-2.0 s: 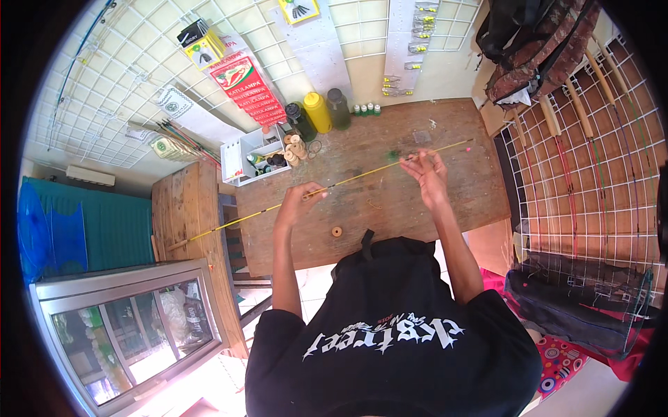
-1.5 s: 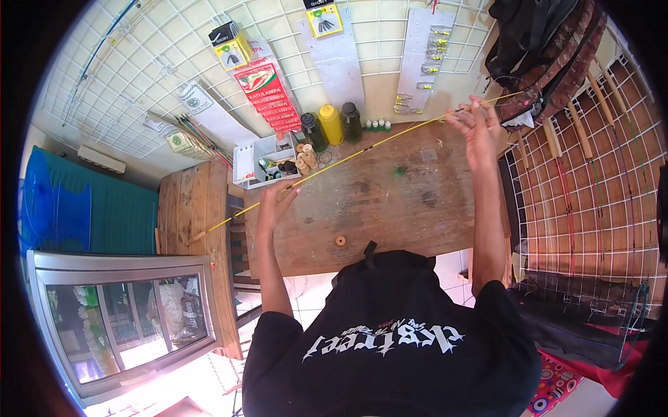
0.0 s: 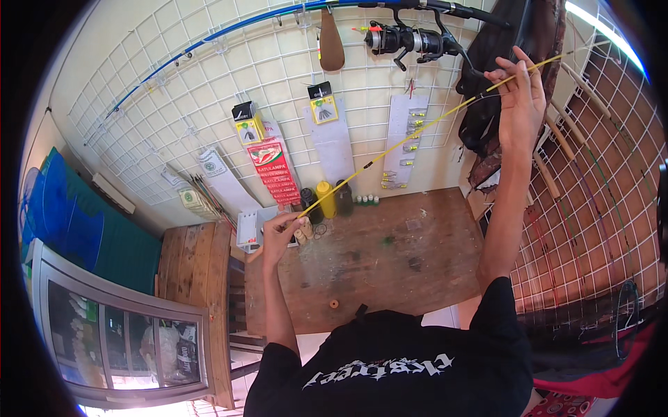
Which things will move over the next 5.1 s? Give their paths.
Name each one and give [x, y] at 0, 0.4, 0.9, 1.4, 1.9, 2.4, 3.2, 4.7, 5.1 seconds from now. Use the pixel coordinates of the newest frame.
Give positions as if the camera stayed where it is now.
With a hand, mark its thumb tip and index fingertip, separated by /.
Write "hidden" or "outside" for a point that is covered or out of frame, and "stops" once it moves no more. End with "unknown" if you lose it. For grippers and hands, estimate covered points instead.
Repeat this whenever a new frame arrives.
yellow fishing rod with wooden handle: [367, 165] [365, 125] [335, 140] [321, 129] [295, 123] [312, 117] [316, 150] [323, 160] [320, 163]
left hand: [301, 221]/[302, 213] [328, 207]/[328, 201] [341, 205]/[345, 201] [337, 208]/[338, 204] [326, 210]/[325, 205] [331, 218]/[328, 213] [336, 239]/[334, 238] [340, 269]/[338, 269] [344, 279]/[342, 277]
right hand: [521, 66]/[513, 52] [449, 75]/[442, 60] [360, 167]/[358, 153] [323, 175]/[331, 173] [325, 196]/[328, 195] [334, 212]/[336, 212] [339, 224]/[340, 222] [334, 231]/[339, 225] [335, 236]/[338, 230]

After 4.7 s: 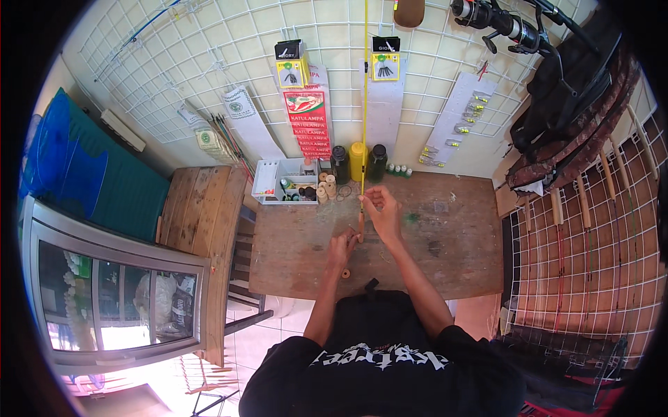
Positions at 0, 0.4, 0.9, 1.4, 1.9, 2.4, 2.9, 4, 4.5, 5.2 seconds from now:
yellow fishing rod with wooden handle: [365, 120] [362, 123] [361, 128] [368, 137] [362, 140] stops
small round wooden line spool: [345, 273] [345, 273] [345, 273] [345, 273] [342, 265] [304, 243] hidden [377, 230] [379, 229] [384, 233]
left hand: [356, 237]/[354, 236] [358, 248]/[356, 245] [359, 251]/[357, 248] [349, 246]/[349, 243] [347, 268]/[345, 259] [310, 244]/[310, 241] [375, 255]/[373, 251] [352, 216]/[349, 202] [362, 250]/[358, 241] [358, 222]/[344, 208]
right hand: [361, 199]/[368, 193] [361, 203]/[366, 198] [364, 209]/[365, 206] [365, 221]/[365, 219] [367, 231]/[367, 229] [376, 234]/[376, 232] [369, 234]/[369, 232] [375, 244]/[373, 237] [377, 238]/[381, 225] [383, 238]/[384, 225]

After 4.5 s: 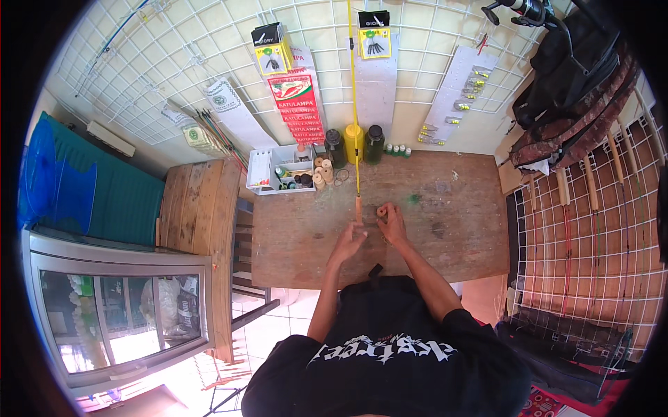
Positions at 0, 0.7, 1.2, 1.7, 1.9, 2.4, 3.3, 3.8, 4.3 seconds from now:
small round wooden line spool: [382, 212] [388, 215] [384, 238] [375, 243] [370, 240] [367, 239] [334, 225] [332, 217] [380, 249]
left hand: [365, 234]/[362, 225] [360, 207]/[345, 192] [380, 239]/[380, 232] [374, 248]/[374, 237] [369, 242]/[370, 233] [367, 241]/[366, 230] [324, 228]/[329, 221] [326, 219]/[325, 216] [376, 254]/[378, 242]
right hand: [381, 221]/[384, 207] [387, 220]/[387, 207] [384, 244]/[386, 231] [389, 234]/[382, 234] [392, 232]/[385, 233] [409, 229]/[410, 216] [404, 231]/[401, 231] [392, 253]/[390, 251] [403, 220]/[397, 220]

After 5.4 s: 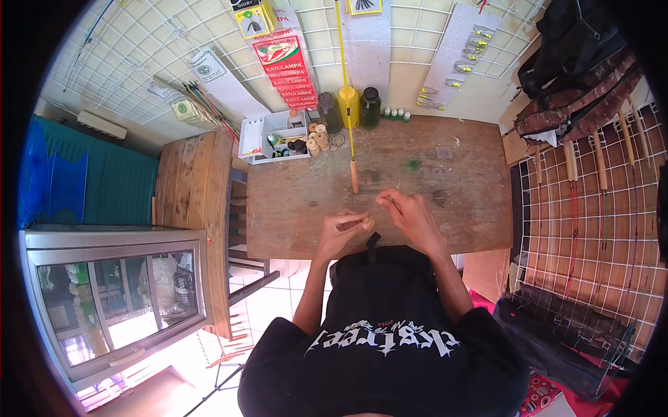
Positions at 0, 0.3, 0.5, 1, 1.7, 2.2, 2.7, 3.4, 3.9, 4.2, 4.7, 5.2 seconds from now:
small round wooden line spool: [367, 223] [346, 200] [363, 210] [366, 216] [343, 194] [347, 204] [364, 207] [368, 191] [355, 172] [363, 178] [371, 180] [381, 160]
left hand: [366, 226]/[367, 214] [339, 205]/[342, 195] [357, 213]/[358, 204] [354, 214]/[358, 206] [335, 198]/[337, 190] [340, 204]/[346, 199] [359, 205]/[363, 197] [356, 190]/[359, 184] [351, 175]/[345, 174] [362, 177]/[358, 175] [368, 183]/[368, 176] [343, 167]/[347, 165]
right hand: [386, 200]/[384, 197] [376, 217]/[376, 214] [371, 222]/[371, 218] [372, 214]/[372, 209] [363, 220]/[363, 216] [368, 211]/[367, 205] [372, 204]/[370, 197] [377, 187]/[374, 181] [370, 188]/[367, 180] [373, 183]/[371, 175] [375, 183]/[372, 171] [377, 168]/[378, 154]

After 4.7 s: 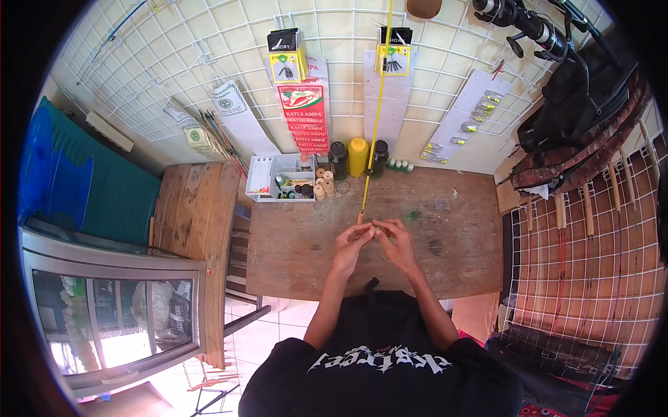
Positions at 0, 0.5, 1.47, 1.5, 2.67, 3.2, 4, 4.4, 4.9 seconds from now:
yellow fishing rod with wooden handle: [376, 125] [376, 125] [376, 125] [376, 125] [376, 125] [398, 137] [375, 139] [355, 140] [353, 142]
small round wooden line spool: [374, 229] [383, 211] [342, 214] [340, 215] [366, 228] [369, 228] [370, 235] [378, 240] [383, 241]
left hand: [371, 232]/[371, 225] [348, 215]/[351, 213] [348, 216]/[342, 205] [347, 219]/[341, 208] [358, 220]/[351, 205] [366, 221]/[364, 217] stops
right hand: [378, 233]/[376, 221] [380, 217]/[381, 204] [365, 210]/[364, 204] [368, 211]/[366, 205] [366, 227]/[368, 223] [366, 231]/[370, 222] [365, 238]/[372, 229] [374, 243]/[383, 235] [379, 244]/[391, 235]

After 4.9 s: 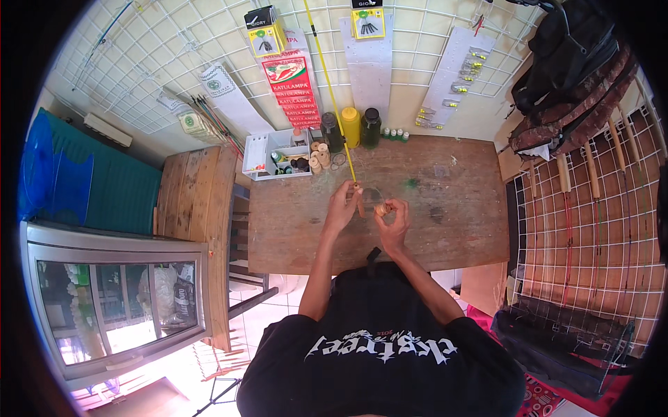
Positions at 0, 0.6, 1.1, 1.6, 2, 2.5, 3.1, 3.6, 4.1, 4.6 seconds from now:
small round wooden line spool: [380, 210] [376, 212] [369, 217] [371, 222] [368, 223] [347, 218] [342, 220] [336, 224] [297, 211] [325, 215]
left hand: [360, 191]/[358, 184] [375, 211]/[370, 199] [373, 224]/[371, 206] [376, 229]/[374, 210] [373, 233]/[369, 212] [348, 225]/[344, 210] [337, 223]/[337, 211] [332, 227]/[332, 214] [289, 216]/[293, 210] [325, 219]/[317, 209]
right hand: [376, 213]/[388, 202] [371, 215]/[383, 209] [377, 221]/[379, 209] [381, 216]/[379, 215] [373, 219]/[373, 213] [369, 214]/[371, 212] [389, 202]/[394, 198] [358, 230]/[356, 225] [385, 221]/[386, 219] [382, 222]/[379, 219]

